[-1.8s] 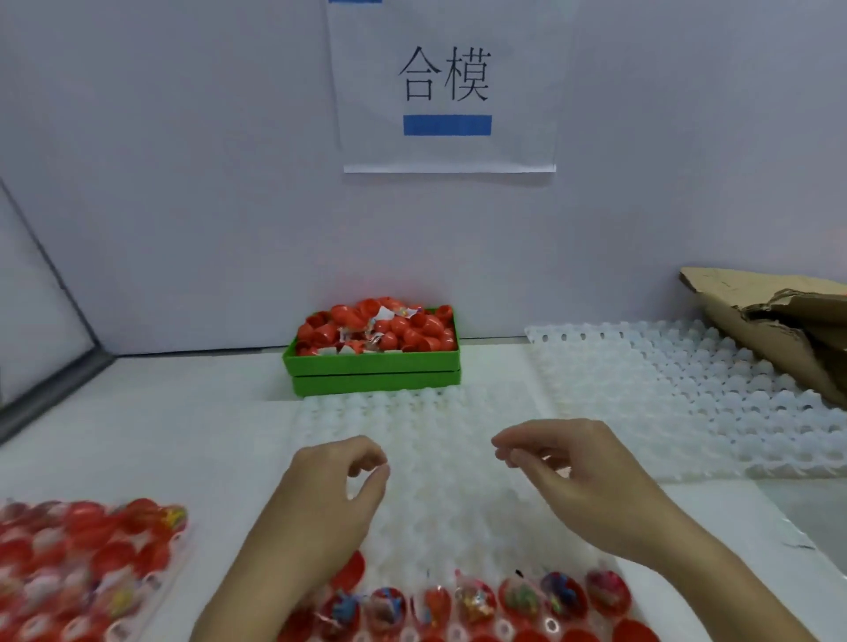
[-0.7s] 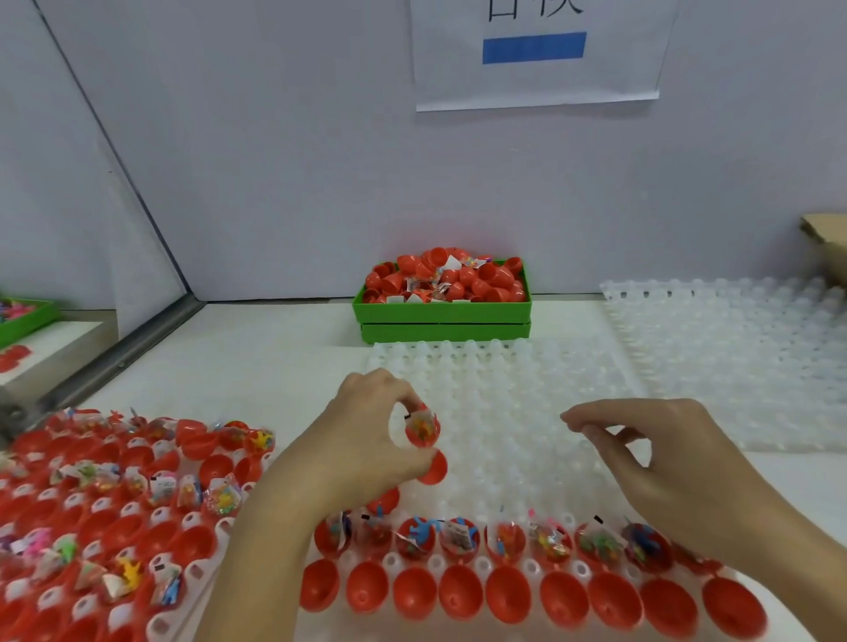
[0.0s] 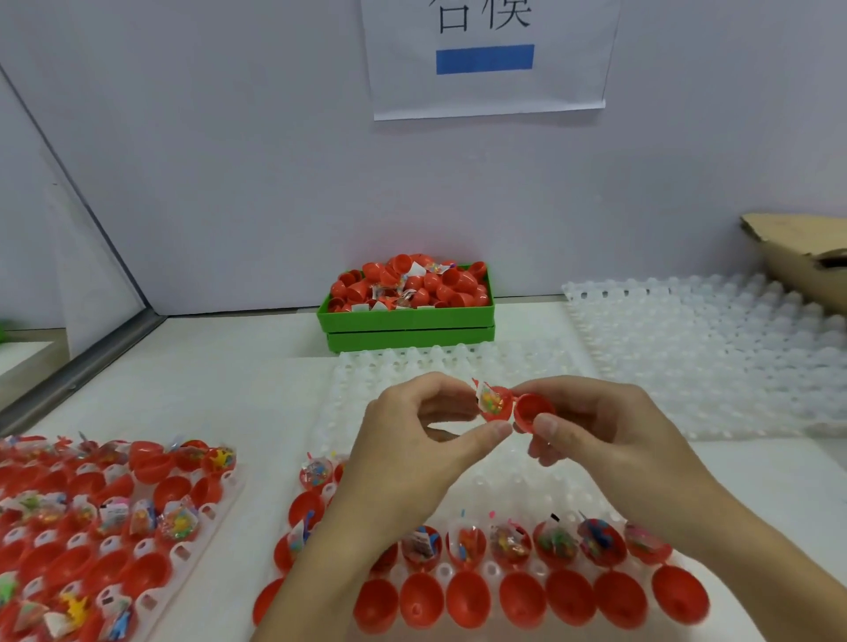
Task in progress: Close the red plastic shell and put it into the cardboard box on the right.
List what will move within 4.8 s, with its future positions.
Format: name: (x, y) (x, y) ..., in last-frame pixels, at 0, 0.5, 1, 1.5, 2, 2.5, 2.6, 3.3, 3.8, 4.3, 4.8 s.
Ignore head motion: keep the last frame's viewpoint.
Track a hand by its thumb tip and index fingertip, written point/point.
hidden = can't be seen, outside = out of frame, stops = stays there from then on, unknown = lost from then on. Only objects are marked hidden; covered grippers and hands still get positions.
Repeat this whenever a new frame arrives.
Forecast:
red plastic egg shell: (513, 408) (529, 421) (536, 418) (522, 414) (526, 411) (527, 412) (528, 411) (525, 408) (524, 425) (524, 421) (520, 414)
left hand: (512, 424)/(492, 402) (526, 440)/(523, 410) (528, 439)/(532, 412) (520, 433)/(516, 401) (521, 427)/(531, 387) (525, 426)/(530, 382) (526, 428)/(528, 367) (526, 433)/(536, 380) (512, 440)/(532, 395) (518, 438)/(530, 391) (525, 430)/(524, 373)
right hand: (535, 420)/(508, 403) (516, 412)/(510, 417) (529, 405)/(518, 418) (523, 440)/(512, 405) (534, 443)/(514, 394) (527, 444)/(528, 398) (527, 441)/(532, 396) (530, 427)/(529, 399) (536, 440)/(526, 421) (538, 438)/(529, 420) (531, 427)/(515, 396)

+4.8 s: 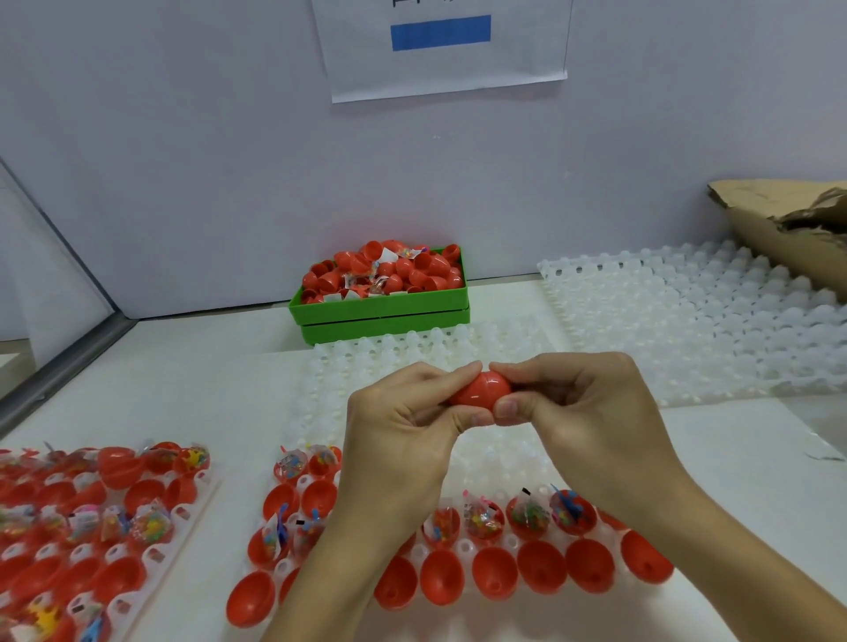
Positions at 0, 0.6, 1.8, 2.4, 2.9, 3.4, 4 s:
red plastic egg shell: (482, 392) (487, 380) (477, 372) (476, 376) (474, 368) (421, 341) (467, 376)
left hand: (490, 407)/(486, 350) (503, 397)/(480, 336) (439, 355)/(471, 346) (471, 383)/(476, 361) (483, 379)/(478, 340) (416, 342)/(438, 324) (496, 397)/(476, 331)
right hand: (499, 404)/(480, 375) (482, 391)/(469, 351) (486, 385)/(480, 360) (492, 383)/(474, 371) (494, 382)/(484, 372) (521, 351)/(499, 363) (484, 380)/(466, 385)

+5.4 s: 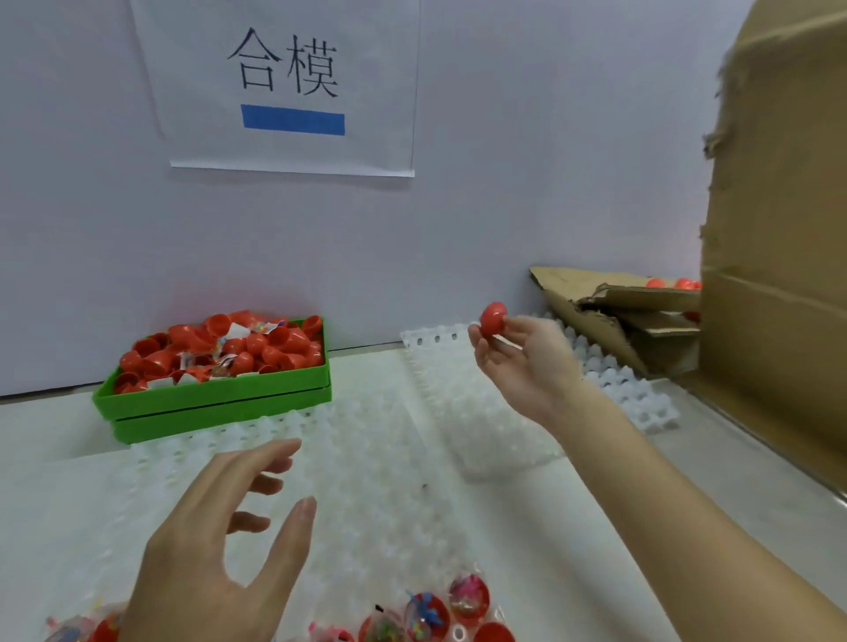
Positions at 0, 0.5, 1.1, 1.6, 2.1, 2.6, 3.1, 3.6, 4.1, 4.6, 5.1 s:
red plastic egg shell with yellow toy: (109, 629) (109, 629) (109, 629) (109, 629) (120, 640) (311, 538) (301, 553) (297, 541) (307, 541) (300, 525) (309, 523)

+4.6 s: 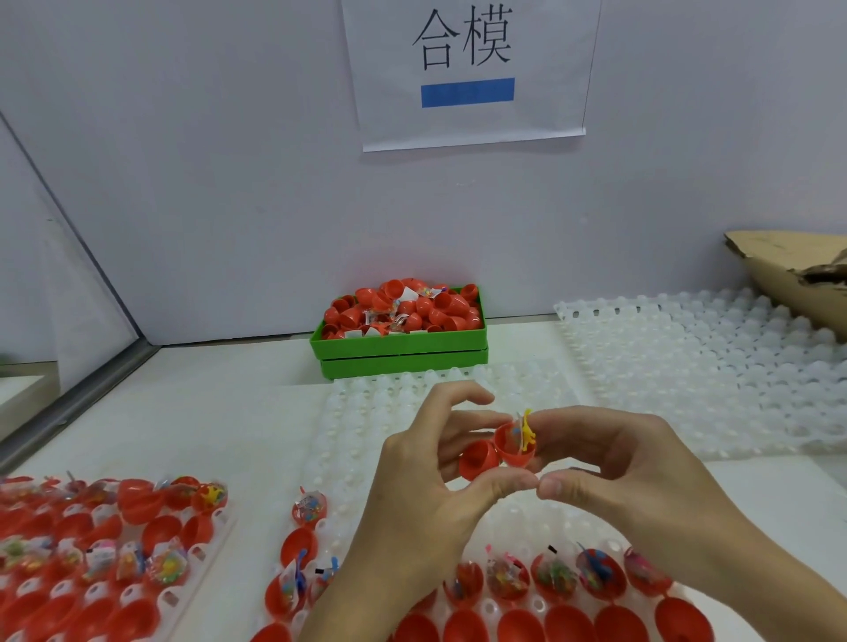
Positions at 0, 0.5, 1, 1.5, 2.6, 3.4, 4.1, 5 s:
red plastic egg shell with yellow toy: (499, 451) (506, 452) (514, 448) (525, 453) (525, 448) (527, 450) (526, 454) (527, 457)
left hand: (549, 479)/(504, 403) (550, 488)/(502, 396) (545, 485)/(516, 417) (550, 485)/(528, 429) (520, 471)/(533, 423) (523, 479)/(527, 424) (511, 469)/(526, 414) (510, 470)/(527, 397)
right hand: (533, 493)/(513, 432) (543, 466)/(529, 434) (527, 467)/(523, 422) (531, 464)/(514, 441) (536, 473)/(536, 440) (536, 467)/(526, 429) (529, 470)/(529, 438) (531, 478)/(532, 452)

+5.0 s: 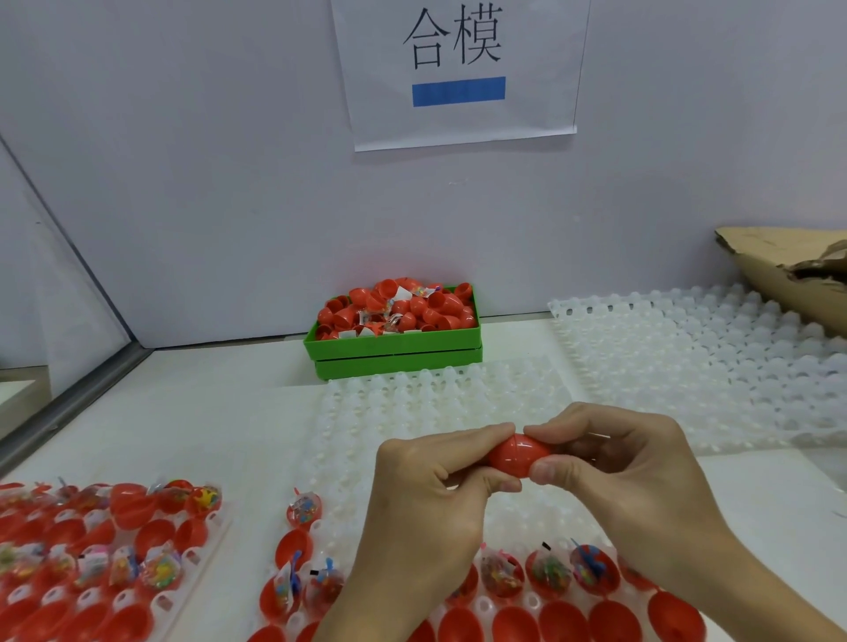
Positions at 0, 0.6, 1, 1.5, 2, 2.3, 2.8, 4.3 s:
red plastic egg shell with yellow toy: (519, 455) (533, 452) (524, 454) (532, 434) (529, 445) (528, 432) (522, 426) (510, 458)
left hand: (504, 468)/(519, 395) (519, 466)/(541, 418) (530, 464)/(546, 424) (524, 456)/(534, 411) (526, 463)/(543, 416) (537, 454)/(537, 417) (533, 440)/(519, 401) (553, 496)/(525, 433)
right hand: (524, 476)/(525, 449) (554, 447)/(493, 417) (523, 473)/(498, 421) (566, 401)/(486, 450) (566, 414)/(496, 480) (556, 392)/(484, 445) (554, 401)/(495, 427) (516, 462)/(506, 420)

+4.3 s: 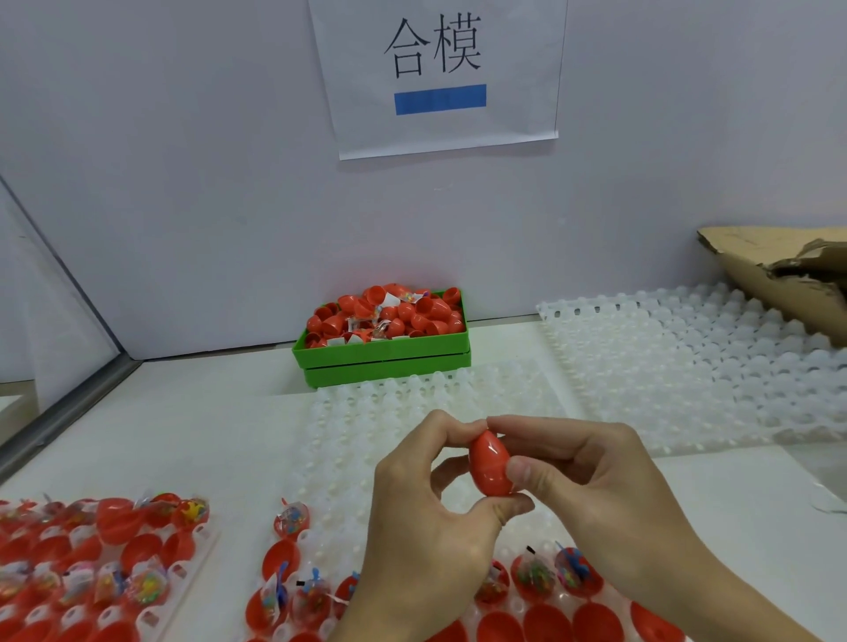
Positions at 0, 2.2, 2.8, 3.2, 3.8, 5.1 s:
red plastic egg shell with candy packet: (286, 540) hidden (280, 518) (359, 513) (522, 503) (505, 473)

